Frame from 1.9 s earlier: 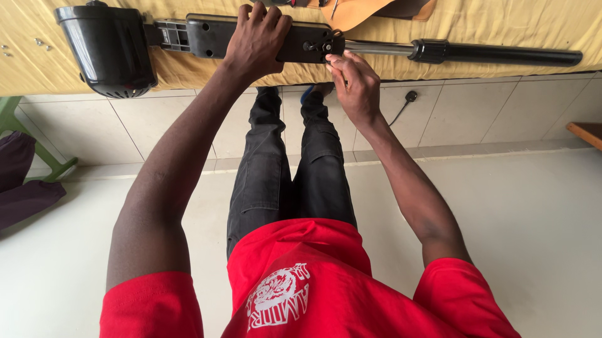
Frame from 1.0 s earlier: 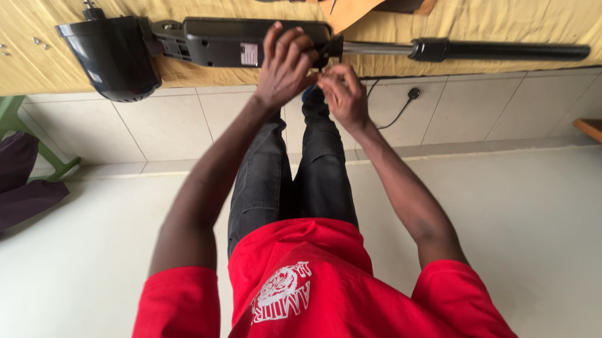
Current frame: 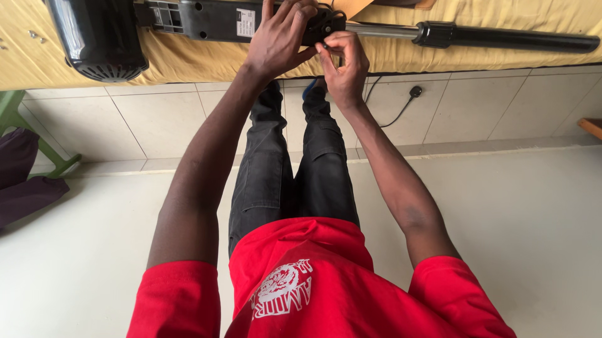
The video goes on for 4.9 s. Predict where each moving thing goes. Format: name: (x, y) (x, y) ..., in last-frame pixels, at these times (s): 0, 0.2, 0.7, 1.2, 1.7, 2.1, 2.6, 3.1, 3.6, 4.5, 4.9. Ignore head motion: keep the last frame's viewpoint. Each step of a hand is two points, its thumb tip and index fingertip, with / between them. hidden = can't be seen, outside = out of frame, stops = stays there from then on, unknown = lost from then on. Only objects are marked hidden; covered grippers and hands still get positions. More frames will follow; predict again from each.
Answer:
left hand: (315, 49)/(309, 13) (315, 53)/(310, 22) (317, 48)/(311, 38) (315, 49)/(308, 40) (315, 51)/(308, 40) (314, 52)/(315, 22) (313, 52)/(317, 3) (317, 54)/(319, 2) (310, 55)/(322, 0) (321, 66)/(326, 49) (334, 60)/(320, 57)
right hand: (317, 47)/(327, 43) (319, 51)/(324, 48) (317, 52)/(326, 46) (320, 55)/(326, 45) (320, 56)/(320, 47) (334, 50)/(335, 44) (329, 57)/(329, 49) (327, 52)/(328, 45) (325, 57)/(326, 48) (321, 56)/(320, 47) (320, 58)/(321, 50)

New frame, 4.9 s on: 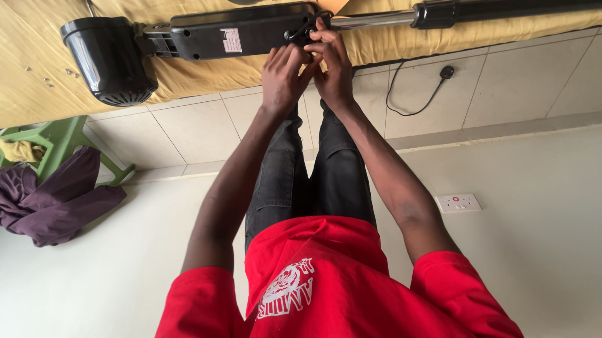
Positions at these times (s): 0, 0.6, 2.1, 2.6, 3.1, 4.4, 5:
left hand: (320, 58)/(304, 57) (315, 57)/(304, 62) (305, 62)/(297, 62) (302, 61)/(298, 59) (306, 52)/(301, 48) (260, 63)/(265, 65) (284, 62)/(284, 57)
right hand: (309, 57)/(307, 50) (311, 56)/(311, 50) (307, 55)/(313, 30) (304, 56)/(313, 31) (307, 55)/(313, 33) (299, 56)/(311, 28) (298, 69)/(296, 14)

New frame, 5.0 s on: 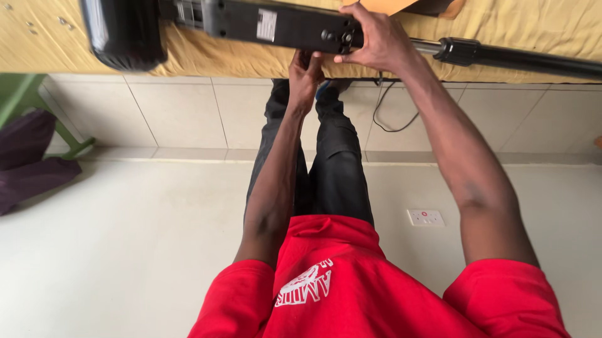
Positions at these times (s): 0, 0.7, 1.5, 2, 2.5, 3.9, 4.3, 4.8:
black pedestal fan body with motor and pole: (296, 28) (294, 22) (311, 20) (307, 4) outside (285, 31) stops
left hand: (318, 54)/(317, 50) (314, 50)/(309, 36) (208, 22)/(217, 20) (202, 13)/(207, 16) outside (194, 24)/(172, 29) (198, 35)/(161, 27) (191, 36)/(170, 27)
right hand: (334, 64)/(346, 9) (333, 58)/(352, 16) (332, 52)/(350, 14) (337, 29)/(357, 18) outside/(367, 19) (189, 8)/(192, 0) (187, 18)/(190, 11) (183, 15)/(185, 13)

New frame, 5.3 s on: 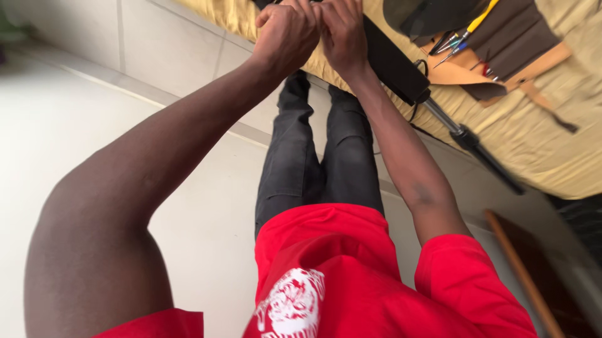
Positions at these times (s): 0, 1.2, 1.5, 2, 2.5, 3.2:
black pedestal fan body with motor and pole: (388, 60) (375, 72) stops
left hand: (299, 24)/(290, 12) (255, 33)/(248, 28) (260, 51)/(250, 55) (248, 39)/(241, 49) (232, 50)/(226, 74) (249, 53)/(241, 56)
right hand: (314, 21)/(318, 17) (271, 26)/(265, 15) (262, 26)/(262, 26) (277, 23)/(275, 18) (248, 26)/(236, 33) (257, 29)/(259, 28)

